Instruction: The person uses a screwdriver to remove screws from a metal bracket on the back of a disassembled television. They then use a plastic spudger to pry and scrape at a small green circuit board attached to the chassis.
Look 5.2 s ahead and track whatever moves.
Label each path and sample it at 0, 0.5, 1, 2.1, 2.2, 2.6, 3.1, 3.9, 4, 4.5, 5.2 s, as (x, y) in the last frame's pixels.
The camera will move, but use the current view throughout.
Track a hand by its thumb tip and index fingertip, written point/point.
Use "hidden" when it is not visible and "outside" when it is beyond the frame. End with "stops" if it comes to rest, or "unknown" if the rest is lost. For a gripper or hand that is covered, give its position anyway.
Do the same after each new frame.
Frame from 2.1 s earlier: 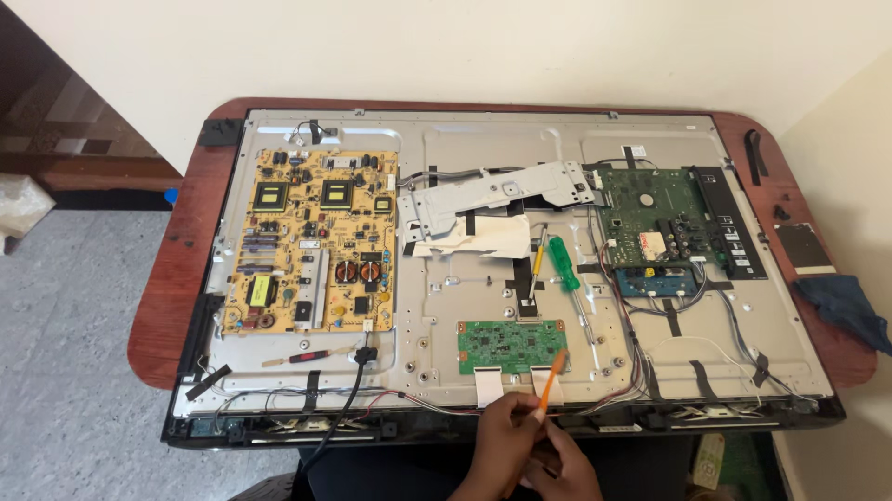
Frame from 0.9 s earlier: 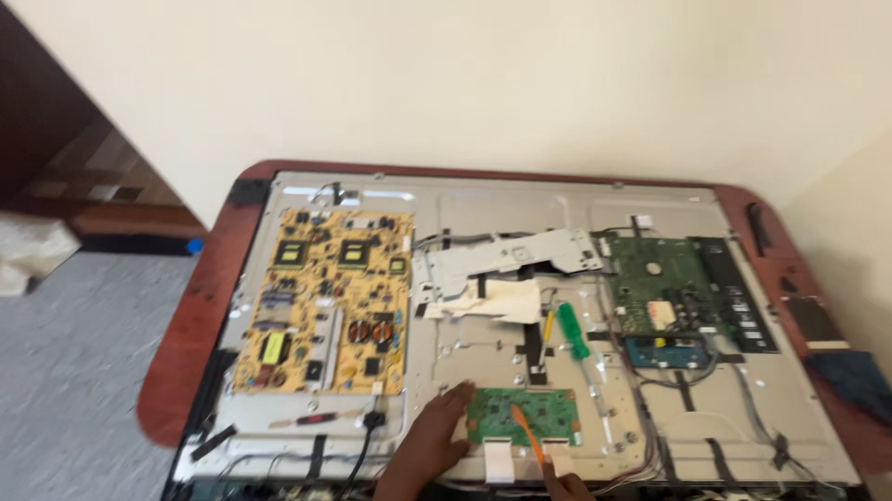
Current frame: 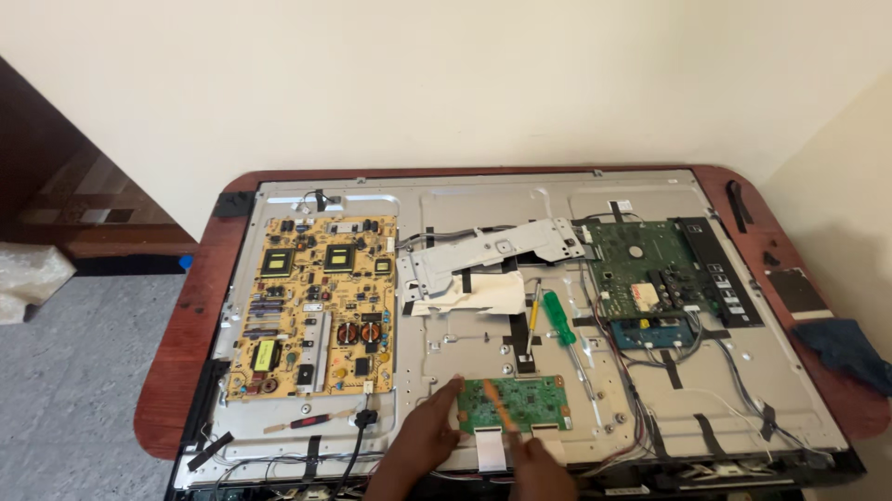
orange toothbrush: (507, 423) (508, 434) (508, 416) (539, 436) (527, 431) (535, 421) (539, 441) (551, 435) (551, 414) (537, 418) (549, 411)
left hand: (462, 441)/(459, 378) (462, 441)/(455, 374) (465, 444)/(445, 363) (464, 442)/(455, 367) (464, 443)/(455, 370) stops
right hand: (526, 479)/(517, 432) (533, 484)/(514, 434) (531, 475)/(514, 429) (564, 491)/(540, 441) (559, 488)/(537, 441) (568, 481)/(551, 432) (563, 488)/(547, 440) (570, 479)/(555, 433) (572, 471)/(556, 427) (563, 462)/(544, 414) (565, 469)/(544, 413)

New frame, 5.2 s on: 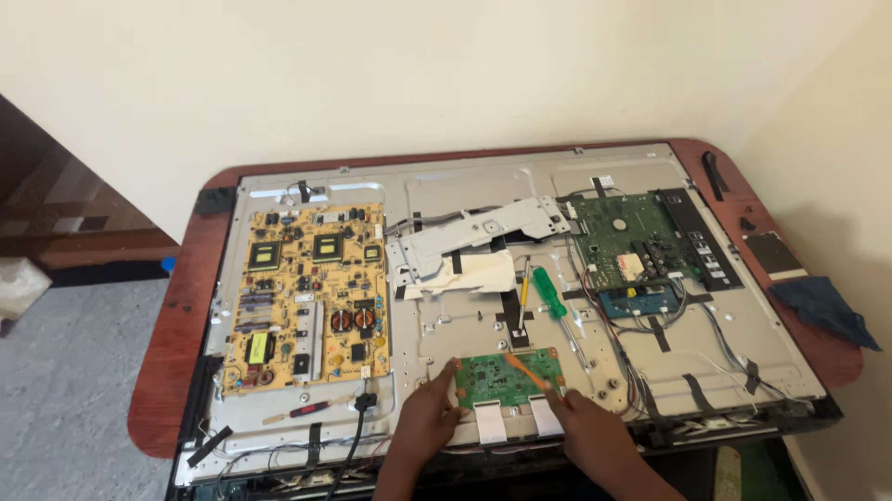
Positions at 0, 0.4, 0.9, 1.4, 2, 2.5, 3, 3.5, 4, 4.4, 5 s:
orange toothbrush: (544, 385) (514, 382) (521, 390) (492, 388) (527, 403) (518, 418) (518, 404) (505, 402) (529, 402) (539, 398) (549, 391)
right hand: (562, 439)/(539, 387) (550, 433)/(521, 385) (545, 433)/(512, 387) (531, 430)/(503, 390) (558, 449)/(531, 415) (562, 467)/(526, 421) (560, 428)/(516, 403) (548, 407)/(505, 399) (576, 413)/(533, 399) (591, 417)/(548, 396) (580, 416)/(548, 397)

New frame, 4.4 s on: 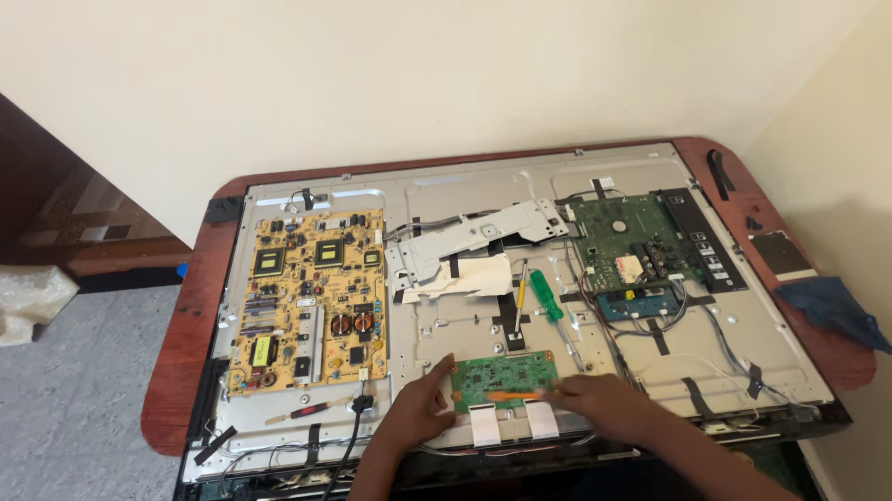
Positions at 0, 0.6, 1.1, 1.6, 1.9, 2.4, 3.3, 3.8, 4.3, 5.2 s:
orange toothbrush: (534, 395) (543, 388) (519, 379) (523, 410) (519, 405) (505, 394) (525, 381) (540, 381) (537, 387) (551, 368)
right hand: (586, 414)/(543, 394) (574, 413)/(542, 395) (560, 396)/(525, 377) (549, 451)/(529, 404) (525, 444)/(523, 400) (514, 430)/(511, 394) (528, 422)/(523, 390) (542, 427)/(536, 395) (554, 426)/(555, 417) (596, 398)/(565, 367)

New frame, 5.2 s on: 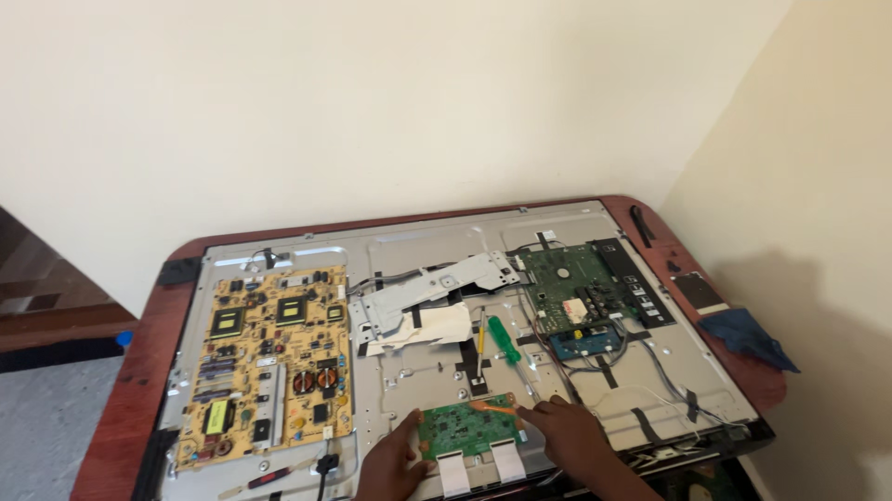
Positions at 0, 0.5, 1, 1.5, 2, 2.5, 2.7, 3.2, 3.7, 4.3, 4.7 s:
orange toothbrush: (514, 412) (541, 413) (536, 470) (538, 472) (514, 473) (486, 474) (492, 445) (497, 418) stops
left hand: (432, 471)/(415, 411) (430, 471)/(414, 410) (427, 469)/(414, 407) (429, 475)/(414, 418) (444, 481)/(443, 459) (445, 472)/(447, 457) (454, 462)/(450, 452) (458, 466)/(447, 454) (451, 466)/(442, 456) (447, 454)/(434, 446) (454, 475)/(429, 459)
right hand: (558, 439)/(527, 410) (565, 450)/(537, 415) (548, 494)/(538, 457) (547, 495)/(538, 458) outside/(515, 456) outside/(492, 476) (507, 479)/(497, 442) (499, 444)/(501, 413) stops

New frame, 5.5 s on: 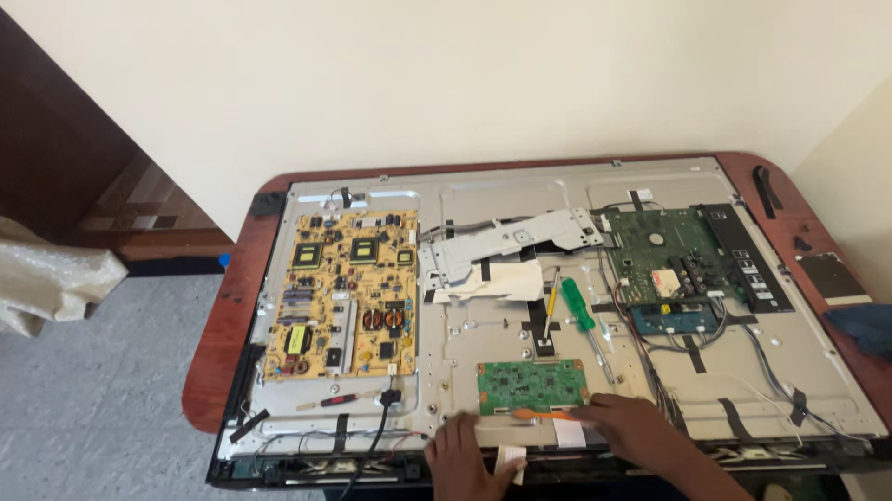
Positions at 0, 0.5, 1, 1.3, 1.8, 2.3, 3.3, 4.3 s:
orange toothbrush: (560, 415) (550, 415) (539, 412) (544, 409) (529, 414) (618, 410) (610, 399) (576, 408)
white ribbon cable: (569, 431) (569, 431) (569, 431) (569, 431) (569, 431) (569, 431) hidden (577, 453)
left hand: (519, 463)/(473, 409) (518, 456)/(474, 385) (521, 456)/(473, 380) (522, 449)/(480, 385) (508, 451)/(478, 383) (560, 406)/(555, 398) (543, 397)/(540, 392) (567, 463)/(570, 436)
right hand: (584, 427)/(557, 410) (587, 433)/(561, 410) (570, 423)/(550, 404) (575, 426)/(552, 405) (554, 431)/(537, 408) (628, 440)/(627, 416) (621, 433)/(619, 414) (602, 416)/(589, 416)

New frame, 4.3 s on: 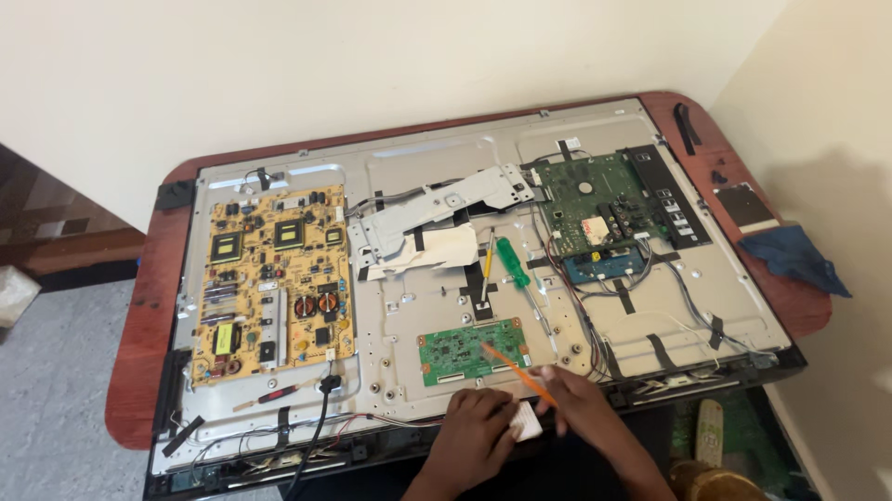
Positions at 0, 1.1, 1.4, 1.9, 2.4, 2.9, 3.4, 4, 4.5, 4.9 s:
orange toothbrush: (524, 377) (544, 375) (530, 380) (552, 374) (542, 377) (557, 377) (524, 366) (530, 348) (544, 362) (550, 368)
right hand: (549, 382)/(537, 383) (569, 374)/(567, 364) (562, 380)/(563, 374) (564, 379)/(567, 372) (571, 378)/(573, 373) (566, 384)/(571, 380) (557, 404)/(538, 358) (554, 397)/(544, 349) (558, 403)/(546, 354) (570, 418)/(556, 367)

